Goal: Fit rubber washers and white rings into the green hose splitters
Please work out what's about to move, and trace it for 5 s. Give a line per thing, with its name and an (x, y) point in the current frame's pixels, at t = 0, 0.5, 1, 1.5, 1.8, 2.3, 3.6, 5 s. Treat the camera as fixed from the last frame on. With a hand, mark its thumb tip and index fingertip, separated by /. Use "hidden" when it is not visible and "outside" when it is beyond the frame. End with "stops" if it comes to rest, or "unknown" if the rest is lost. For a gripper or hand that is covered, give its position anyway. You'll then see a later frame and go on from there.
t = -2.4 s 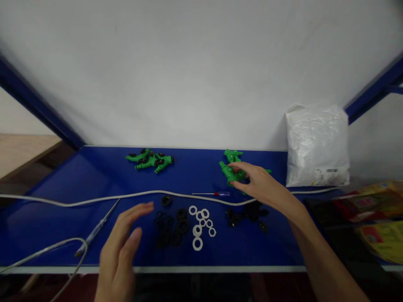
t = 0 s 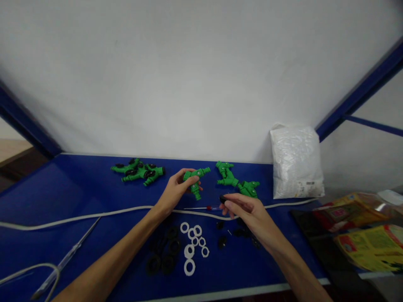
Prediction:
green Y-shaped hose splitter: (195, 180) (185, 182) (188, 186) stops
black valve knob: (223, 199) (195, 176) (196, 180) (197, 180) (197, 182) hidden (202, 180) (197, 183)
left hand: (200, 177)/(197, 173) (192, 179)/(194, 176) (195, 185)/(194, 180) (195, 187)/(197, 181) (196, 183)/(197, 182) (197, 180)/(197, 184) (193, 176)/(200, 182) (192, 180)/(193, 192)
right hand: (226, 201)/(221, 197) (198, 180)/(196, 176) (200, 183)/(195, 179) (199, 185)/(198, 183) (202, 185)/(197, 185) (198, 188)/(197, 187) (203, 179)/(201, 179) (201, 187)/(192, 178)

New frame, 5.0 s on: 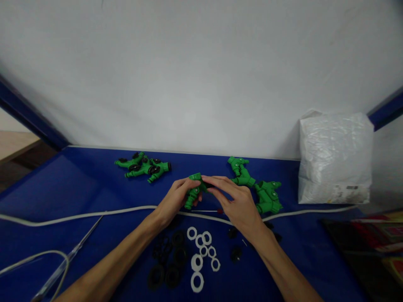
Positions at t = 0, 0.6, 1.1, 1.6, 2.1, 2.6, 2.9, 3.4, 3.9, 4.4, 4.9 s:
green Y-shaped hose splitter: (195, 189) (199, 185) (195, 182) (191, 179) (195, 181) (196, 183) (198, 186) (197, 184) (195, 182) stops
small silver screw: (244, 242) (244, 242) (244, 242) (244, 242) (230, 219) (215, 194) (206, 179) (206, 186) (206, 186) (205, 189) hidden
left hand: (201, 180)/(201, 194) (204, 187)/(208, 186) (211, 187)/(209, 180) (206, 180)/(203, 174) (207, 182)/(204, 174) (207, 182)/(205, 175) (205, 182)/(208, 177) (207, 182)/(209, 176) (205, 179)/(206, 175) (207, 182)/(206, 174) (209, 190)/(206, 178)
right hand: (211, 189)/(201, 179) (213, 186)/(205, 179) (211, 188)/(204, 185) (244, 223)/(240, 223) (246, 236)/(240, 241) (238, 210)/(226, 206) (217, 176)/(209, 178) (209, 187)/(208, 188) (215, 189)/(207, 187) (208, 189)/(206, 190) (208, 192)/(205, 191)

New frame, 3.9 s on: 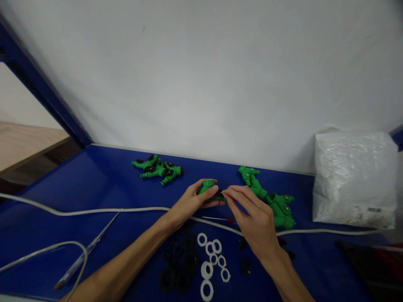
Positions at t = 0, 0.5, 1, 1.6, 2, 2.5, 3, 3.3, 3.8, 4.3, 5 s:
black valve knob: (219, 195) hidden hidden hidden hidden (216, 186) (217, 188) (216, 187) (219, 190) (215, 190) (216, 192)
red-handled screwdriver: (225, 220) (225, 220) (225, 220) (229, 219) (248, 207) (245, 204) (248, 204) (246, 203) (244, 196) (230, 190) (225, 193)
left hand: (220, 186)/(219, 182) (222, 189)/(220, 181) (224, 197)/(220, 185) (218, 187)/(210, 182) (217, 186)/(210, 179) (218, 188)/(215, 180) (218, 189)/(216, 180) (217, 189)/(216, 180) (216, 188)/(215, 180) (215, 183)/(215, 182) (215, 183)/(214, 185)
right hand: (229, 197)/(222, 194) (222, 196)/(220, 196) (222, 199)/(219, 198) (237, 221)/(232, 220) (257, 221)/(245, 208) (252, 215)/(241, 202) (254, 214)/(242, 200) (254, 214)/(241, 200) (260, 229)/(230, 193) (256, 211)/(231, 190) (249, 205)/(224, 192)

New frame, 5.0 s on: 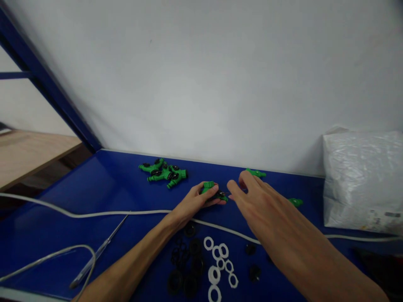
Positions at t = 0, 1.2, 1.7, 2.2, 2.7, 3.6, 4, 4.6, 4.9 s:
right hand: (255, 208)/(229, 195) (247, 216)/(227, 199) (238, 207)/(220, 195) (242, 205)/(222, 194) (249, 217)/(223, 192) (248, 215)/(223, 192) (244, 214)/(221, 191) (241, 209)/(223, 193) (246, 213)/(222, 191)

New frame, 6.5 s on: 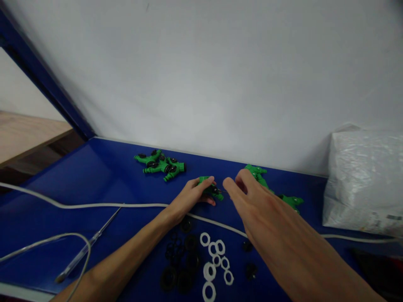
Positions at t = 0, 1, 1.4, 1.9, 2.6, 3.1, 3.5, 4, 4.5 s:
red-handled screwdriver: (224, 190) (224, 190) (231, 185) (230, 189) (227, 189) stops
left hand: (215, 176)/(218, 185) (212, 175)/(216, 185) (205, 171)/(215, 184) stops
right hand: (247, 210)/(217, 189) (246, 211)/(219, 190) (259, 206)/(228, 192) (254, 205)/(219, 187) (247, 206)/(223, 188) (253, 214)/(218, 188) (232, 195)/(225, 191) (242, 200)/(220, 187) (246, 201)/(218, 185)

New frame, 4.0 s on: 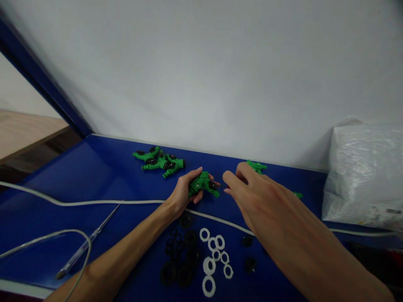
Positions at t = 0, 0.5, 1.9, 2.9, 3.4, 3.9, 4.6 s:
red-handled screwdriver: (227, 185) (226, 185) (228, 183) (238, 194) (238, 198) (232, 197) (238, 199)
right hand: (243, 195)/(220, 183) (246, 196)/(217, 181) (234, 188)/(219, 181) (239, 199)/(240, 201) (233, 199)/(237, 202) (256, 204)/(234, 201) (230, 197)/(231, 205)

